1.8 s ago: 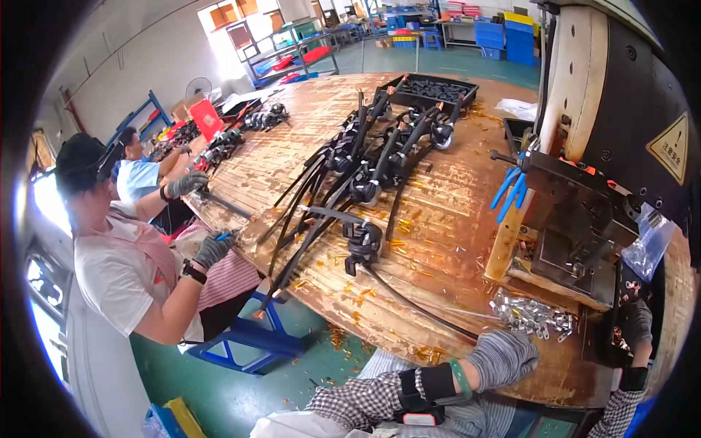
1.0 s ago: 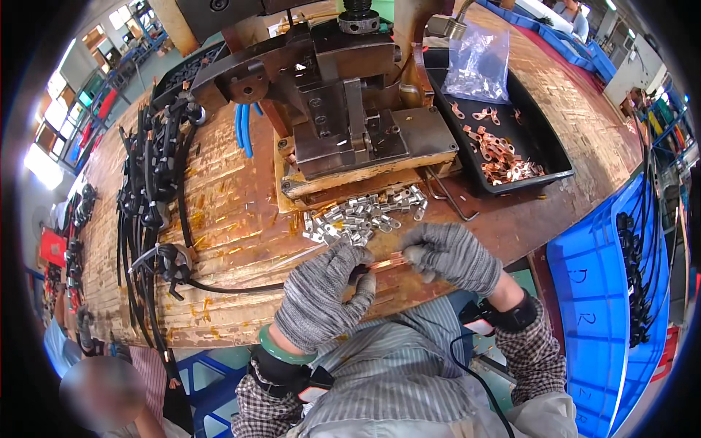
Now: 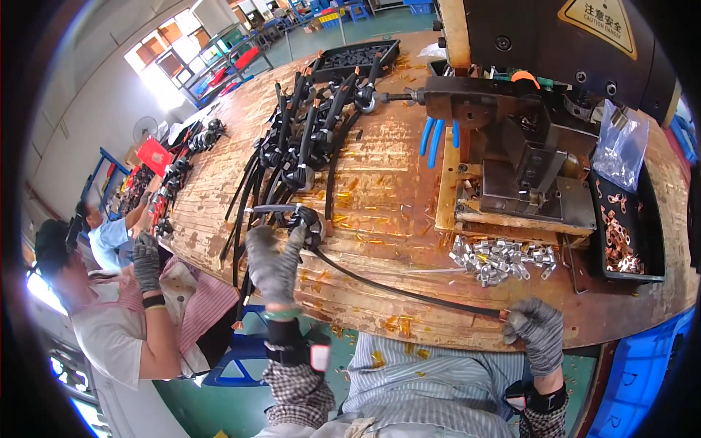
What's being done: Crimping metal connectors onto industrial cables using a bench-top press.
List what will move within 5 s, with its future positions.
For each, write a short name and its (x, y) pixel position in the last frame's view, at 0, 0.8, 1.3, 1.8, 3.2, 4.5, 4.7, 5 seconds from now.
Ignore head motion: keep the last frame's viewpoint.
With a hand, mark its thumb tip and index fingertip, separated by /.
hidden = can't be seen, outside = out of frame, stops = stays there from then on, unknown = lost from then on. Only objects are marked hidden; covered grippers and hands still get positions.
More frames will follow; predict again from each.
black cable assembly with round housing: (308, 227) (266, 203) (252, 186) (239, 158) (216, 147) (247, 229) (252, 224) (374, 250)
copper ring lug: (505, 315) (540, 282) (536, 240) (537, 206) (492, 187) (628, 319) (628, 389) hidden
left hand: (298, 229)/(274, 227) (239, 220)/(269, 192) (239, 201)/(242, 177) (230, 188)/(238, 160) (226, 157)/(228, 141) (256, 239)/(263, 225) (261, 243)/(277, 220) (363, 300)/(392, 264)
right hand: (513, 316)/(512, 311) (555, 284)/(548, 273) (554, 240)/(542, 229) (558, 203)/(550, 190) (575, 178)/(568, 176) (614, 301)/(610, 284) (592, 312)/(595, 267) (446, 331)/(459, 293)

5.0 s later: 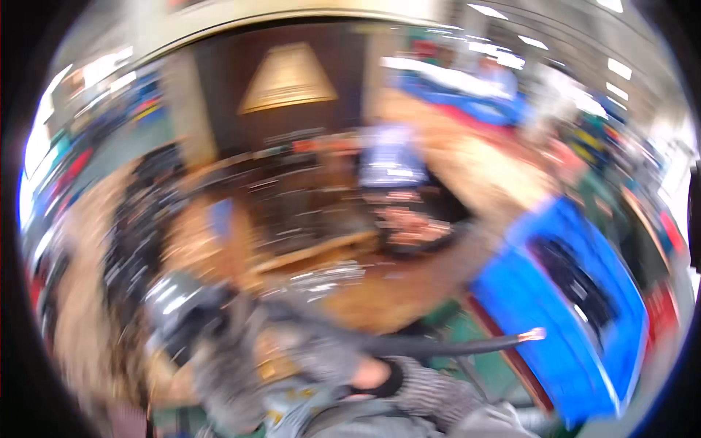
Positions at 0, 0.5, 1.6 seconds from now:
black cable assembly with round housing: (186, 312) (533, 296) (615, 334)
copper ring lug: (532, 335) hidden (647, 221)
left hand: (190, 343)/(194, 313) (376, 423)/(394, 390) (313, 346)/(308, 332)
right hand: (270, 353)/(272, 327) (602, 261)/(600, 258) (626, 314)/(632, 317)

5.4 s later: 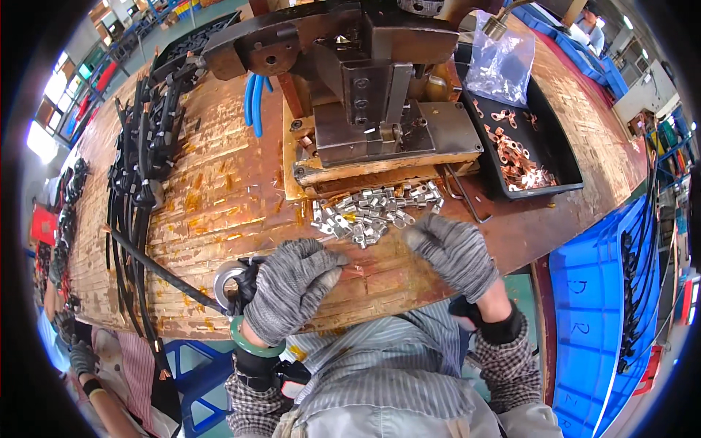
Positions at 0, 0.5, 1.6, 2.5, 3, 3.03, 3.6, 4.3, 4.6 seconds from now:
black cable assembly with round housing: (238, 285) (242, 287) (237, 287) (234, 284) (234, 286) (234, 287) (233, 287) (229, 195) (241, 182)
silver ring lug: hidden hidden (367, 256) (368, 249) (361, 253) (360, 254) (359, 254) (386, 138) (385, 123)
left hand: (336, 276)/(341, 258) (350, 261)/(356, 247) (341, 256)/(343, 237) (355, 257)/(359, 235) (354, 261)/(362, 230) (352, 262)/(361, 230) (235, 286)/(224, 268) (216, 198)/(209, 180) (218, 189)/(215, 174)
right hand: (412, 242)/(413, 229) (410, 265)/(406, 249) (386, 260)/(382, 255) (387, 254)/(382, 247) (376, 257)/(375, 252) (376, 257)/(374, 251) (374, 252)/(370, 247) (414, 129)/(403, 142) (400, 115)/(388, 131)

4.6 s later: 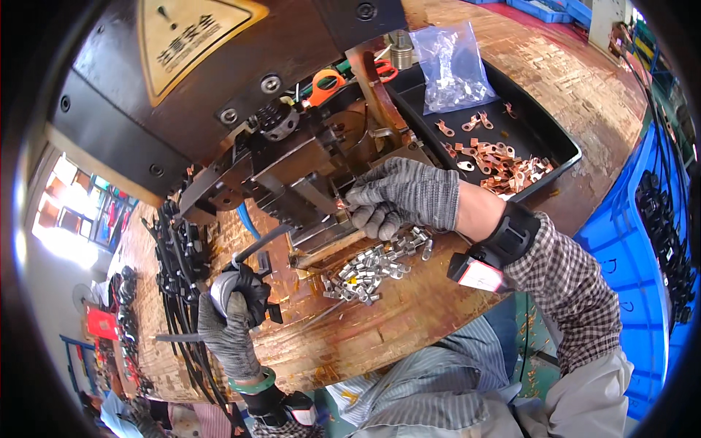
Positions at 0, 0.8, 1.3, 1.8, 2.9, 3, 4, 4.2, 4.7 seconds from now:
black cable assembly with round housing: (239, 296) (240, 297) (237, 298) (232, 318) (207, 368) (204, 359) (229, 342) (228, 339) (225, 344)
silver ring lug: (342, 204) (338, 201) (339, 201) (338, 220) hidden hidden hidden hidden hidden
left hand: (235, 294)/(233, 280) (235, 296)/(228, 285) (236, 296)/(229, 286) (240, 321)/(224, 304) (235, 361)/(233, 345) (229, 361)/(230, 353) (409, 342)/(390, 328) (418, 347)/(404, 332) (421, 361)/(422, 346)
right hand: (350, 192)/(350, 207) (345, 192)/(349, 204) (369, 176)/(383, 187) (462, 144)/(459, 142) (407, 326)/(396, 309) (380, 341)/(372, 328) (434, 327)/(452, 328) (436, 335)/(450, 347) (446, 330)/(439, 314)

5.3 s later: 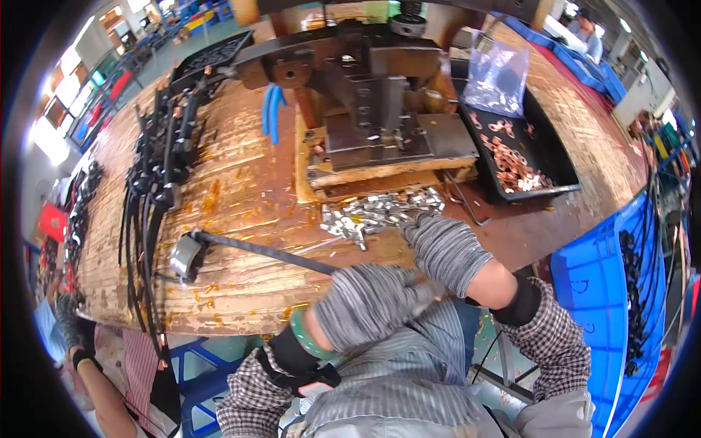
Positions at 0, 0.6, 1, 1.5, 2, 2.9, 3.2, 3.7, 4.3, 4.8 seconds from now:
black cable assembly with round housing: (188, 257) (214, 255) (207, 256) (208, 255) (211, 254) (206, 250) (199, 241) (211, 167) (236, 148) (231, 154)
silver ring lug: (407, 220) (433, 253) hidden hidden hidden hidden hidden hidden hidden hidden
copper ring lug: hidden hidden hidden hidden (452, 248) (423, 244) (409, 193) (394, 144) (392, 128) (383, 131)
left hand: (419, 307)/(437, 285) (415, 270)/(424, 253) (405, 277)/(409, 263) (408, 269)/(417, 253) (402, 256)/(411, 235) (364, 257)/(358, 238) (324, 209)/(317, 209) (306, 160)/(301, 165) (301, 149)/(302, 149) (301, 146)/(306, 146)
right hand: (419, 253)/(412, 233) (445, 256)/(445, 251) (529, 172)/(529, 158) (492, 142)/(500, 142) (459, 247)/(447, 239) (438, 245)/(431, 236) (427, 193)/(418, 188) (420, 136)/(407, 128) (408, 122)/(400, 119) (468, 106)/(455, 107)

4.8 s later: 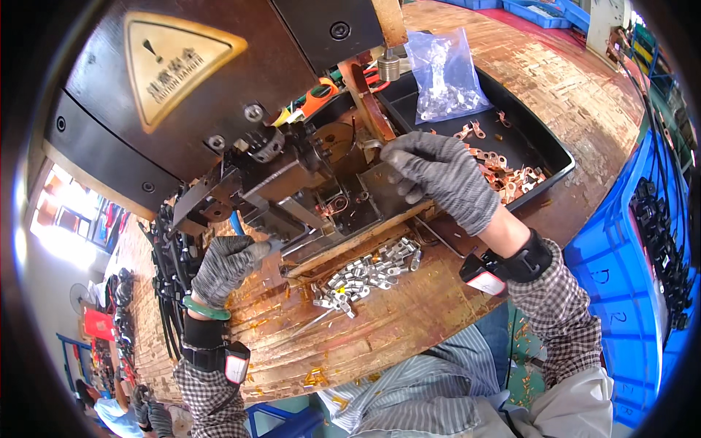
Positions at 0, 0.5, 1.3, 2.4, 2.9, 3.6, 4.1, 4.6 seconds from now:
black cable assembly with round housing: (211, 278) (215, 317) (213, 347) hidden hidden hidden hidden hidden
copper ring lug: (333, 205) (364, 262) (444, 292) hidden hidden hidden hidden hidden
black cable assembly with round housing: (190, 299) (190, 299) (190, 299) (190, 299) (190, 296) (262, 400) (286, 368) (289, 365)
left hand: (262, 252)/(270, 246) (283, 295)/(278, 299) (236, 340)/(222, 331) (261, 356)/(252, 342) (198, 296)/(186, 279) (307, 390)/(308, 378) (383, 362)/(372, 331) (373, 354)/(375, 326)
right hand: (392, 156)/(385, 158) (394, 318)/(380, 295) (392, 317)/(388, 291) (660, 167)/(661, 165) unknown

